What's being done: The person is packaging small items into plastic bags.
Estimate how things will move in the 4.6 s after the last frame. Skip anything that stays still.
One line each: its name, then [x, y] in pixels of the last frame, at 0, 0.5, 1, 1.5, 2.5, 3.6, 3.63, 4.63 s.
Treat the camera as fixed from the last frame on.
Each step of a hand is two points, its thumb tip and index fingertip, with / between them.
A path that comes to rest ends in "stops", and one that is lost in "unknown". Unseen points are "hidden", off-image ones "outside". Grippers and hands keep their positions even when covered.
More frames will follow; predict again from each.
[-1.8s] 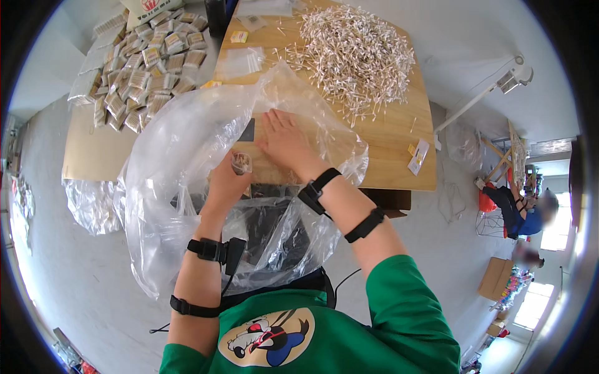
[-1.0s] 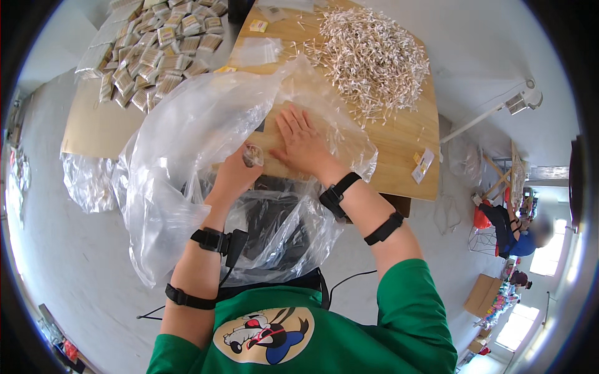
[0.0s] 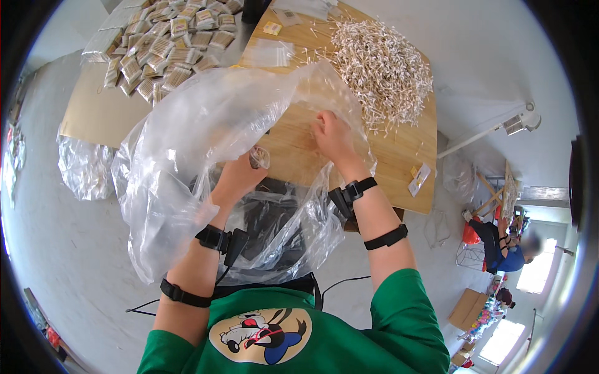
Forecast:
small clear zip bag with cotton swabs: [259, 158] [260, 159] [269, 161] [280, 162] [276, 158] [297, 189] [297, 194] [298, 196]
left hand: [260, 167]/[256, 148] [260, 169]/[257, 152] [270, 167]/[268, 149] [281, 171]/[279, 151] [277, 167]/[272, 148] [309, 204]/[293, 170] [308, 203]/[294, 172] [288, 178]/[302, 173]
right hand: [315, 124]/[320, 117] [307, 122]/[314, 122] [302, 135]/[308, 138] [297, 141]/[299, 130] [313, 124]/[317, 124] [320, 194]/[324, 195] [321, 194]/[325, 196] [316, 196]/[318, 192]

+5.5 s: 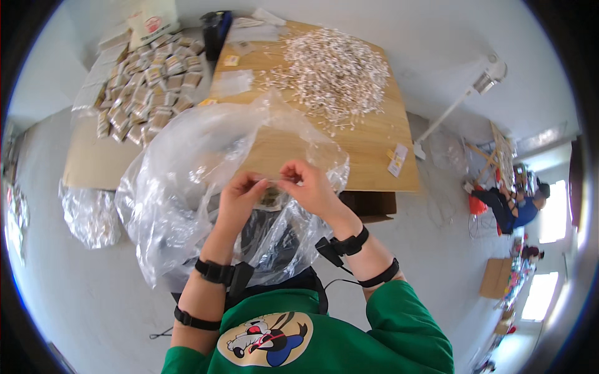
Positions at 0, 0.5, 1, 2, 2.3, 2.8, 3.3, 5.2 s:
small clear zip bag with cotton swabs: [271, 194] [262, 198] [255, 187] [250, 189] [248, 188] [253, 189] [254, 189] [289, 205]
white paper slip with yellow labels: [398, 160] [398, 160] [398, 160] [393, 152] [393, 156] [390, 149] [384, 146] [276, 205]
left hand: [267, 183]/[267, 182] [249, 182]/[251, 181] [273, 193]/[252, 174] [268, 194]/[248, 178] [267, 193]/[248, 178] [270, 194]/[253, 176] [271, 194]/[254, 178] [297, 209]/[284, 188]
right hand: [280, 180]/[284, 177] [281, 185]/[283, 185] [282, 184]/[285, 178] [390, 157]/[391, 155] [391, 156]/[393, 155] [390, 156]/[393, 153] [381, 156]/[384, 154] [290, 200]/[288, 194]

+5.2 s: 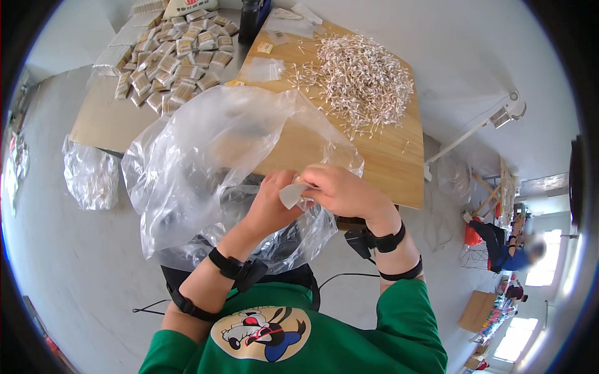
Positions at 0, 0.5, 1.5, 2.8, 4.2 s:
small clear zip bag with cotton swabs: [301, 198] [297, 195] [308, 189] [290, 185] [271, 180]
white paper slip with yellow labels: [294, 194] [322, 158] [297, 197] [290, 183] hidden
left hand: [308, 204]/[300, 180] [305, 198]/[295, 175] [304, 192]/[298, 175] [293, 196]/[286, 164] [281, 185]/[271, 163]
right hand: [305, 193]/[304, 187] [313, 163]/[313, 150] [295, 185]/[301, 180] [287, 199]/[287, 195] [279, 187]/[280, 182]

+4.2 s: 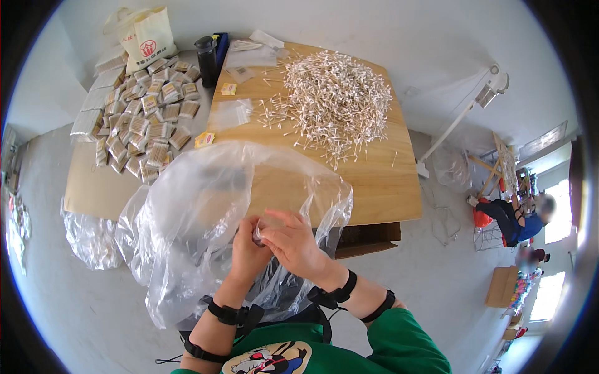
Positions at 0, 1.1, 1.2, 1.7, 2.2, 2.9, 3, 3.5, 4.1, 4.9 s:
small clear zip bag with cotton swabs: [259, 234] [257, 228] [254, 228] [247, 229] [251, 231] [258, 230] [263, 232] [283, 225] [274, 236] [260, 238]
white paper slip with yellow labels: hidden [255, 229] [252, 229] [247, 231] [250, 232] [257, 231] [263, 233] [282, 227] [271, 233] [259, 239]
left hand: [272, 235]/[257, 216] [271, 230]/[256, 208] [268, 230]/[252, 209] [263, 233]/[247, 212] [267, 232]/[251, 215] [271, 234]/[257, 213] [275, 235]/[262, 213] [291, 228]/[281, 202] [278, 239]/[269, 215] [272, 238]/[263, 227]
right hand: [267, 242]/[267, 237] [300, 140]/[302, 140] [304, 142]/[305, 141] [316, 142]/[314, 136] [331, 115]/[335, 115] [332, 138]/[333, 139] [325, 157]/[326, 157] [296, 222]/[298, 219] [280, 247]/[279, 241] [308, 136]/[307, 131]

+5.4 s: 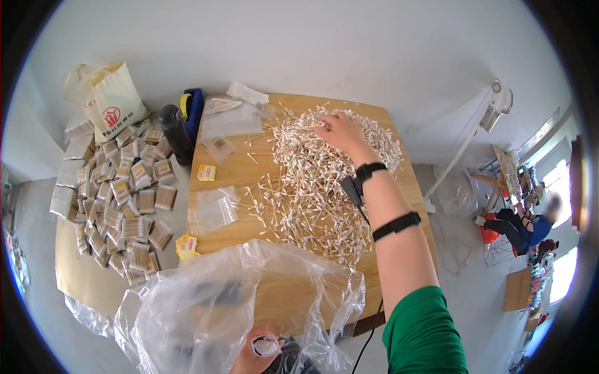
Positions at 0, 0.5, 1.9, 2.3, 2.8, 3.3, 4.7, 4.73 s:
small clear zip bag with cotton swabs: [266, 346] [269, 349] [280, 364] [287, 373] outside [286, 373] outside outside
white paper slip with yellow labels: [266, 347] [269, 350] [280, 365] outside outside outside hidden hidden
left hand: [282, 346]/[270, 334] [284, 346]/[271, 337] [295, 359]/[283, 355] [301, 370]/[288, 366] [299, 372]/[285, 368] [300, 372]/[286, 367] outside/[283, 371] outside/[284, 370]
right hand: [317, 131]/[322, 117] [335, 217]/[333, 204] [361, 206]/[362, 210] [366, 212]/[372, 216] [365, 208]/[366, 210] [370, 203]/[367, 206] outside outside

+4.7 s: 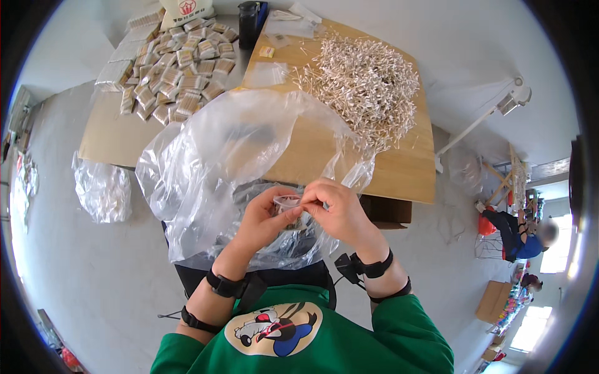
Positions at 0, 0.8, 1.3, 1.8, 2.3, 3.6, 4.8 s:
left hand: [301, 211]/[297, 197] [284, 197]/[291, 195] [284, 197]/[290, 195] [284, 196]/[294, 195] [282, 197]/[288, 198] [280, 208]/[279, 204] [284, 217]/[279, 213]
right hand: [305, 206]/[307, 203] [300, 213]/[301, 204] [287, 219]/[289, 207] [286, 217]/[289, 203] [286, 212]/[288, 207] [301, 211]/[306, 207] [310, 214]/[318, 211]

